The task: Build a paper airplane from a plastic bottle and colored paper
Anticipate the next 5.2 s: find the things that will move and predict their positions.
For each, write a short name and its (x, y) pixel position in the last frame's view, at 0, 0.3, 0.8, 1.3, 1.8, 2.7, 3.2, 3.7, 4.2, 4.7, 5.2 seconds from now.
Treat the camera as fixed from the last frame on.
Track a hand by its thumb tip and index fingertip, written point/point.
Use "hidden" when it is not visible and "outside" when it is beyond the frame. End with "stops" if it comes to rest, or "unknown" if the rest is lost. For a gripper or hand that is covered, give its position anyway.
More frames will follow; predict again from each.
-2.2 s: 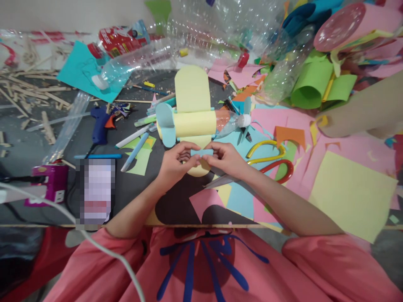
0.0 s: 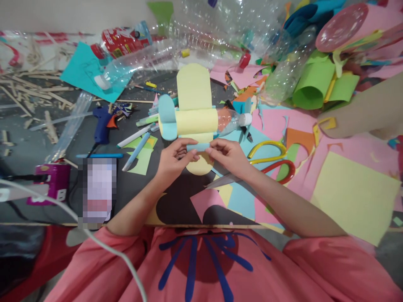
small light blue paper strip: (198, 147) (201, 148) (202, 148) (201, 150) (196, 145) (194, 148) (196, 149) (200, 153) stops
scissors with red and yellow handles: (249, 172) (249, 172) (249, 172) (249, 172) (249, 172) (251, 169) (266, 154) (259, 157) (253, 156) (253, 156) (251, 158)
left hand: (200, 151)/(195, 145) (202, 153)/(199, 149) (199, 149)/(198, 153) (201, 154)/(202, 152) (199, 150)/(198, 148) (193, 149)/(196, 147) (196, 153)/(199, 148) (199, 157)/(204, 152) stops
right hand: (202, 150)/(209, 155) (204, 146)/(209, 154) (207, 150)/(208, 150) (204, 150)/(212, 157) (242, 156)/(234, 155) (265, 169)/(249, 164) (263, 169)/(265, 158) (253, 174)/(257, 163) (248, 173)/(252, 163) (247, 173)/(253, 163) (246, 170)/(255, 165)

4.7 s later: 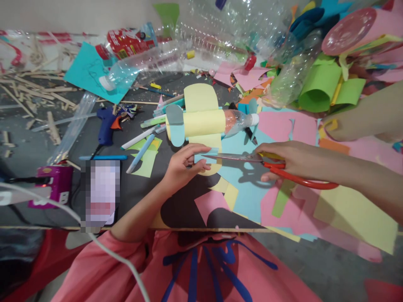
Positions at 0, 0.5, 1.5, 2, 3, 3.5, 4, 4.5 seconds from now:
small light blue paper strip: (207, 156) (208, 156) (209, 158) (207, 154) (207, 164) (211, 160) (209, 169) (210, 172)
small light blue paper strip: hidden hidden hidden hidden hidden (203, 162) (203, 171) (202, 175)
scissors with red and yellow handles: (260, 159) (258, 160) (253, 161) (276, 163) stops
left hand: (207, 161)/(210, 153) (208, 162)/(211, 154) (209, 164)/(213, 154) (205, 160)/(208, 150) (210, 170)/(208, 139) (207, 154)/(200, 157) (206, 161)/(202, 166) (208, 165)/(203, 169)
right hand: (254, 176)/(259, 165) (252, 172)/(261, 167) (248, 173)/(259, 167) (282, 169)/(278, 163) (212, 161)/(212, 145) (212, 162)/(214, 149) (208, 164)/(212, 165) (208, 166)/(211, 168)

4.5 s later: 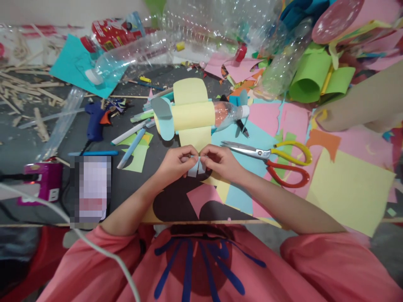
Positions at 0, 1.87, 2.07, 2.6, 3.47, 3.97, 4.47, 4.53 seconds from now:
bottle airplane with yellow paper wings: (194, 115) (198, 119) (198, 119) (198, 119) (198, 119) (198, 122) (196, 125) (196, 125)
small light blue paper strip: (201, 166) (247, 119) hidden hidden hidden (228, 124) (217, 129) (217, 129)
small light blue paper strip: (193, 169) (175, 170) stops
left hand: (198, 159)/(194, 163) (160, 130)/(161, 113) (162, 130)/(162, 113) (163, 129)/(161, 113) (162, 128)/(162, 113) (162, 128)/(161, 115) (166, 130)/(161, 118) (165, 130)/(160, 117)
right hand: (199, 160)/(202, 162) (257, 108)/(255, 116) (247, 123)/(241, 124) (255, 121)/(244, 123) (229, 133)/(226, 134) (240, 129)/(232, 121) (220, 138)/(214, 122) (220, 138)/(214, 122)

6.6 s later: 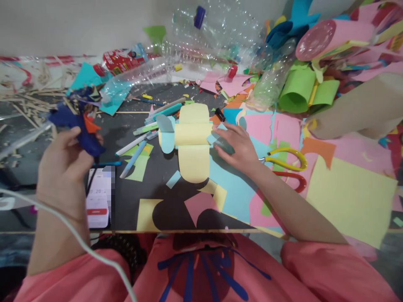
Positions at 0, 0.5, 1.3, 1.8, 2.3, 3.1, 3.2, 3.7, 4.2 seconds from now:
dark blue hot glue gun: (76, 120) (152, 149) (169, 152) (169, 151) (169, 151) (160, 152) (158, 152) (154, 152) (150, 152)
left hand: (88, 129)/(87, 138) (164, 157)/(164, 164) (174, 159)/(177, 166) (175, 159)/(178, 165) (175, 160)/(177, 166) (168, 160)/(167, 170) (167, 160)/(165, 170) (163, 160)/(160, 172) (159, 161)/(153, 175)

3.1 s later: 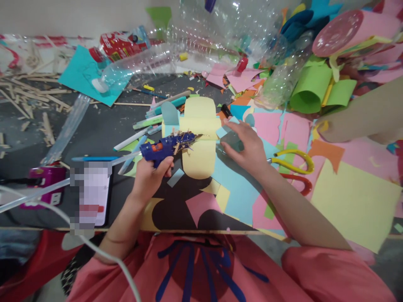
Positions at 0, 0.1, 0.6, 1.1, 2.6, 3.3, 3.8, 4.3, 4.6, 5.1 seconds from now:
small light blue paper strip: (222, 132) (222, 131) (222, 132) (222, 132) (221, 131) (224, 131) (239, 131) (199, 146) stops
dark blue hot glue gun: (163, 149) (161, 149) (156, 148) (153, 148) (100, 125) stops
left hand: (170, 157)/(168, 168) (168, 157)/(167, 168) (165, 157)/(161, 170) (161, 158)/(154, 173) (100, 122)/(76, 117) (172, 141)/(178, 143) (177, 141)/(178, 143) (189, 149)/(188, 146) (190, 146)/(189, 145) (187, 144)/(188, 144)
right hand: (222, 143)/(218, 123) (222, 143)/(219, 123) (222, 142)/(219, 123) (221, 143)/(219, 124) (221, 143)/(219, 123) (222, 143)/(222, 123) (238, 136)/(238, 126) (206, 145)/(212, 152) (200, 147)/(205, 154) (210, 143)/(214, 150)

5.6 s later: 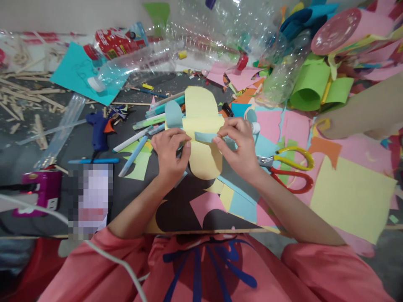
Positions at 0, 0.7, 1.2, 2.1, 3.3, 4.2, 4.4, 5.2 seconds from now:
left hand: (188, 142)/(191, 141) (188, 143)/(193, 141) (190, 145)/(197, 137) (191, 147)/(200, 139) (189, 145)/(196, 138) (193, 147)/(202, 137) stops
right hand: (214, 137)/(216, 143) (215, 136)/(218, 143) (213, 135)/(218, 142) (205, 132)/(213, 114) (207, 131)/(210, 115) stops

